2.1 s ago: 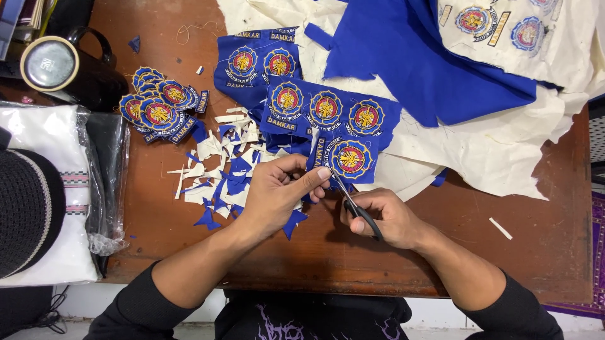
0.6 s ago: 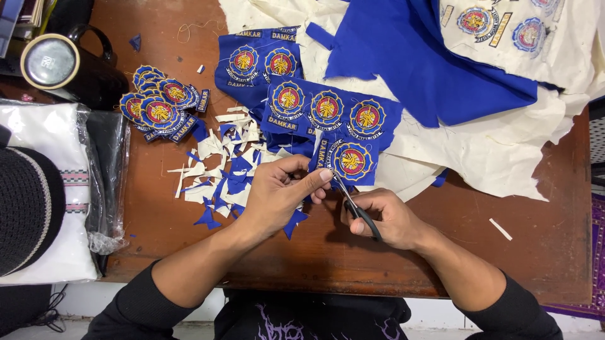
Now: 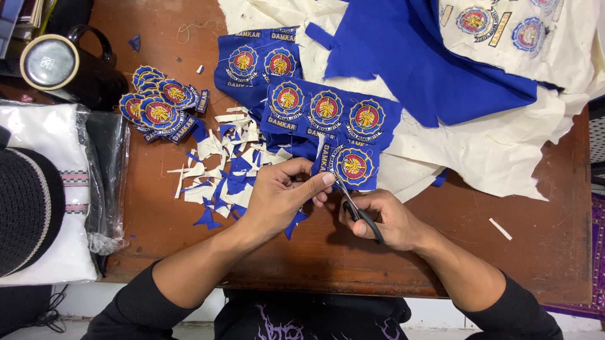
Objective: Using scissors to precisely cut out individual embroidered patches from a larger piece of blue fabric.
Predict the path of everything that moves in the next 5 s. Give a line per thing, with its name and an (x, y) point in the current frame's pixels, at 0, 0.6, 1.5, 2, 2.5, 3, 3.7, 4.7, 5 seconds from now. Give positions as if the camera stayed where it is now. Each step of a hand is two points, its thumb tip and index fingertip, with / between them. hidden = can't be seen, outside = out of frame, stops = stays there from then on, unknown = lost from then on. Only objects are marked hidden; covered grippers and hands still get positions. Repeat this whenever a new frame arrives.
black-handled scissors: (353, 206) (352, 205) (354, 209) (352, 211) (361, 209) (359, 209) (357, 211) (361, 216) (359, 217)
blue fabric piece with one embroidered patch: (348, 166) (347, 164) (347, 169) (345, 172) (330, 186) (327, 192) (324, 192) (324, 197) (321, 199)
left hand: (328, 177)/(327, 182) (328, 176)/(328, 181) (339, 190)/(331, 192) (329, 182)/(331, 175) (343, 201)/(337, 169) (338, 196)/(338, 187) (336, 194)/(335, 183) (334, 193)/(335, 191) (333, 195)/(335, 193)
right hand: (348, 224)/(357, 232) (347, 225)/(357, 232) (360, 239)/(337, 236) (356, 239)/(338, 233) (360, 231)/(344, 224) (358, 231)/(349, 228) (349, 231)/(345, 233) (362, 237)/(356, 246) (363, 236)/(354, 246)

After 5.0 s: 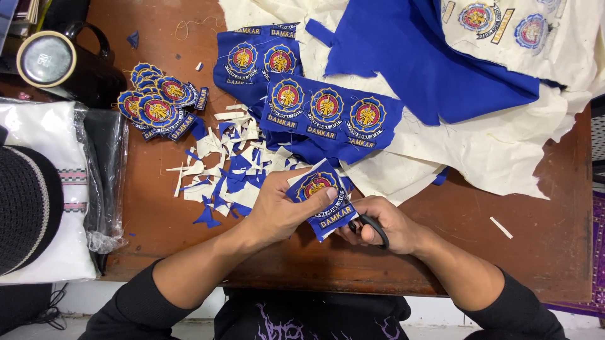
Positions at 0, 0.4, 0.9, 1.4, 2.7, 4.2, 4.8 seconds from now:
left hand: (333, 193)/(335, 191) (330, 192)/(333, 190) (334, 193)/(335, 195) (334, 194)/(336, 194) (332, 194)/(334, 195) (329, 185)/(332, 182) (326, 180)/(329, 178)
right hand: (363, 235)/(355, 244) (357, 237)/(351, 241) (359, 239)/(353, 242) (361, 238)/(352, 240) (357, 239)/(354, 239) (352, 235)/(355, 237) (350, 234)/(355, 236)

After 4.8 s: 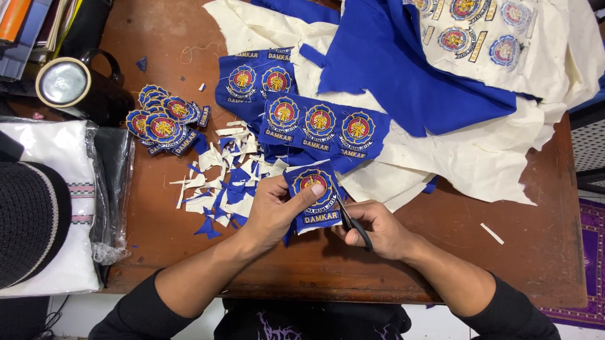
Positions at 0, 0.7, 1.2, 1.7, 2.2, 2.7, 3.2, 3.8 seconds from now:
right hand: (343, 236)/(348, 240) (340, 237)/(348, 242) (343, 238)/(345, 243) (350, 243)/(340, 248) (347, 242)/(340, 245) stops

